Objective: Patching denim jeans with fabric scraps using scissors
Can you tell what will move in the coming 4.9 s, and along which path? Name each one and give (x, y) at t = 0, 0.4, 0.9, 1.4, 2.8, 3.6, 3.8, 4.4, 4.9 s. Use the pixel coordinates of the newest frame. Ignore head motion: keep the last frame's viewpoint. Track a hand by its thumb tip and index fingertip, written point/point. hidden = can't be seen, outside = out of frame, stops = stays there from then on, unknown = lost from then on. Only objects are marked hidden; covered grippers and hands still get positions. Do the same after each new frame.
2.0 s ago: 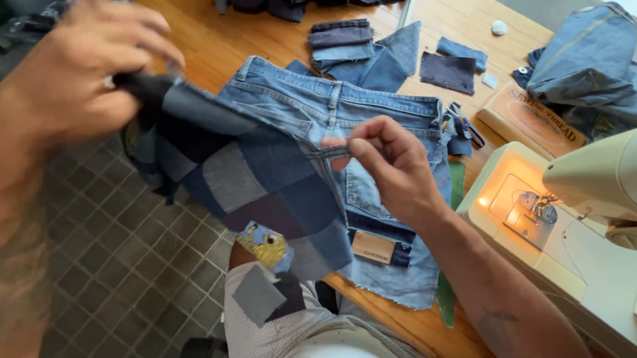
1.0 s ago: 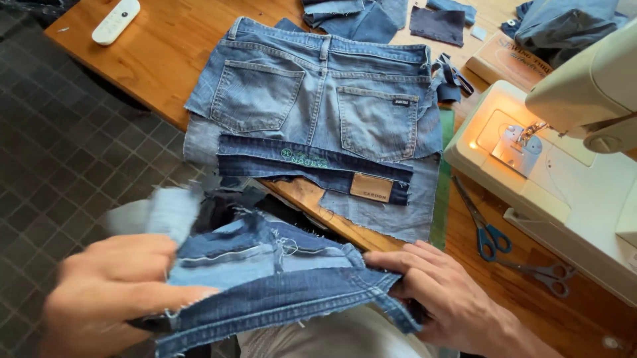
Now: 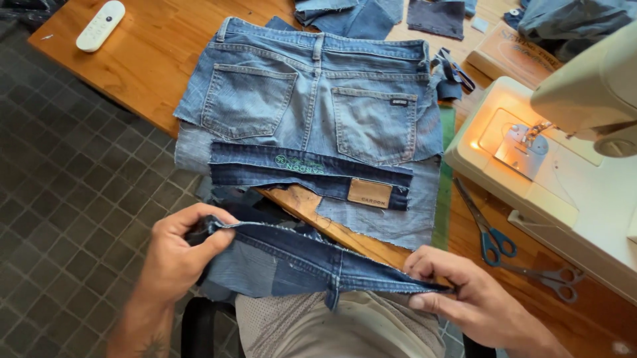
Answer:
patchwork denim panel with tiger patches: (299, 264) (288, 254) (291, 249) (304, 263) (328, 261) (329, 246) (329, 244) stops
dark denim waistband strip with leather label: (311, 175) (311, 175) (311, 175) (311, 175) (311, 175) (297, 103) (308, 92) (326, 159) (325, 158)
left hand: (232, 230)/(234, 225) (219, 206)/(223, 202) (218, 204)/(221, 200) (205, 223)/(209, 229) (234, 193)/(236, 191) (279, 172)/(272, 155) (313, 161)/(306, 138) (261, 149)/(241, 125) (256, 200)/(245, 196)
right hand: (409, 295)/(413, 296) (393, 267)/(382, 264) (382, 272)/(383, 274) (439, 297)/(430, 274) (430, 225)/(422, 217) (303, 94)/(315, 87) (317, 102)/(337, 70) (392, 172)/(420, 135) (418, 236)/(430, 215)

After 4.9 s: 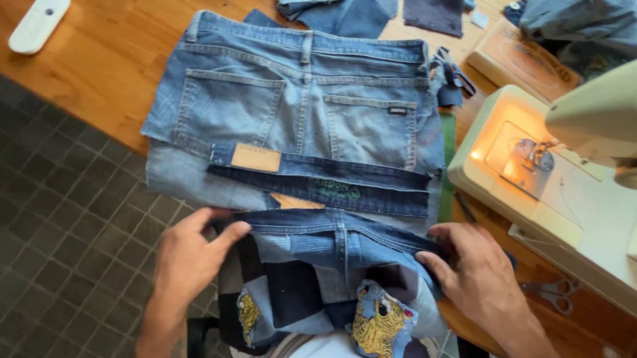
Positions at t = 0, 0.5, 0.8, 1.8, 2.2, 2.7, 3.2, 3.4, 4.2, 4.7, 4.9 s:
patchwork denim panel with tiger patches: (328, 273) (316, 272) (310, 257) (308, 279) (305, 259) (294, 249) (292, 240) stops
dark denim waistband strip with leather label: (320, 181) (320, 181) (320, 181) (320, 181) (320, 181) (320, 181) (330, 179) (324, 186) (342, 176) (332, 191) (329, 190)
left hand: (247, 227)/(234, 220) (223, 231)/(222, 223) (220, 189)/(213, 192) (189, 202)/(195, 209) (212, 188)/(207, 191) (225, 181)/(208, 167) (212, 163)/(208, 171) (205, 163)/(205, 172) (213, 151)/(201, 161) (228, 175)/(220, 172) (229, 178)/(221, 165)
right hand: (421, 258)/(431, 234) (442, 252)/(445, 245) (417, 223)/(422, 220) (440, 258)/(453, 241) (429, 238)/(436, 222) (410, 212)/(435, 208) (434, 189)/(444, 193) (432, 198)/(439, 201) (458, 199)/(470, 215) (424, 217)/(436, 215) (426, 214)/(436, 206)

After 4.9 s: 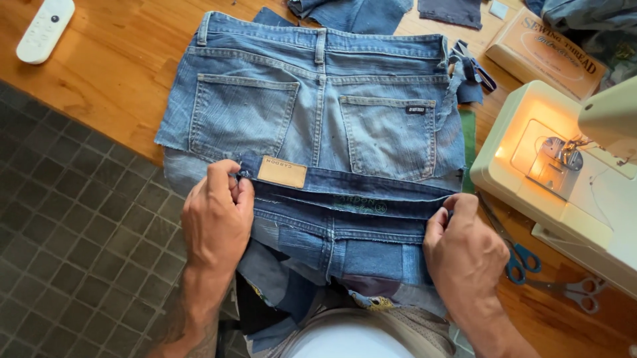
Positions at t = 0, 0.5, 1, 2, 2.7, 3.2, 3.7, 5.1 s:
patchwork denim panel with tiger patches: (330, 259) (330, 259) (330, 259) (281, 286) (264, 271) (263, 273) (269, 277) (265, 279)
dark denim waistband strip with leather label: (346, 192) (317, 194) (329, 181) (364, 231) (350, 225) (353, 227) (358, 232) (350, 232)
left hand: (245, 182)/(236, 170) (254, 182)/(238, 159) (251, 182)/(227, 143) (257, 227)/(239, 205) (234, 199)/(216, 193) (250, 217)/(215, 209) (238, 214)/(220, 206) (227, 216)/(218, 203)
right hand: (445, 213)/(456, 205) (315, 189)/(314, 179) (346, 198)/(356, 195) (266, 232)/(268, 224) (256, 201)/(273, 205) (260, 215)/(278, 219) (267, 217)/(277, 214) (247, 212)/(260, 218)

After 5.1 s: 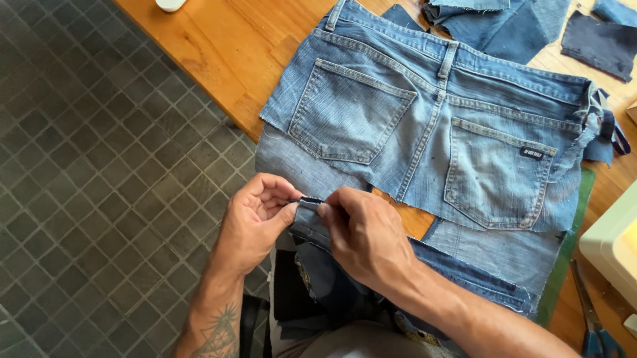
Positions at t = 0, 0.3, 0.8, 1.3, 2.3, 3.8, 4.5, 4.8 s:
patchwork denim panel with tiger patches: (328, 283) (327, 284) (348, 291) (374, 302) (374, 304) (366, 303) (368, 302) (377, 301)
dark denim waistband strip with leather label: (423, 261) (416, 259) (360, 246) (386, 263) (379, 260) (394, 266) stops
left hand: (299, 206)/(293, 191) (298, 204)/(294, 189) (286, 200)/(269, 189) (285, 190)/(268, 177) (279, 191)/(272, 179) (297, 200)/(292, 203) (303, 203)/(292, 166) (301, 202)/(319, 191)
right hand: (323, 209)/(332, 218) (320, 206)/(330, 214) (374, 251)/(380, 260) (495, 323)/(512, 307) (495, 298)/(494, 295) (503, 288)/(504, 300) (505, 289)/(518, 287) (500, 294)/(497, 281)

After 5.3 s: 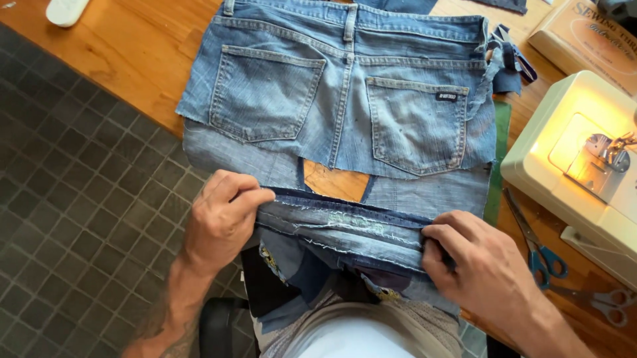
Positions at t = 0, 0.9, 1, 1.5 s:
patchwork denim panel with tiger patches: (323, 268) (303, 272) stops
dark denim waistband strip with leather label: (343, 229) (316, 219) (306, 217) (302, 214)
left hand: (256, 188)/(269, 194) (294, 194)/(290, 186) (294, 194)/(287, 189) (297, 200)/(291, 179)
right hand: (422, 244)/(426, 233) (318, 224)/(326, 205) (305, 215)/(317, 201) (305, 199)/(317, 194)

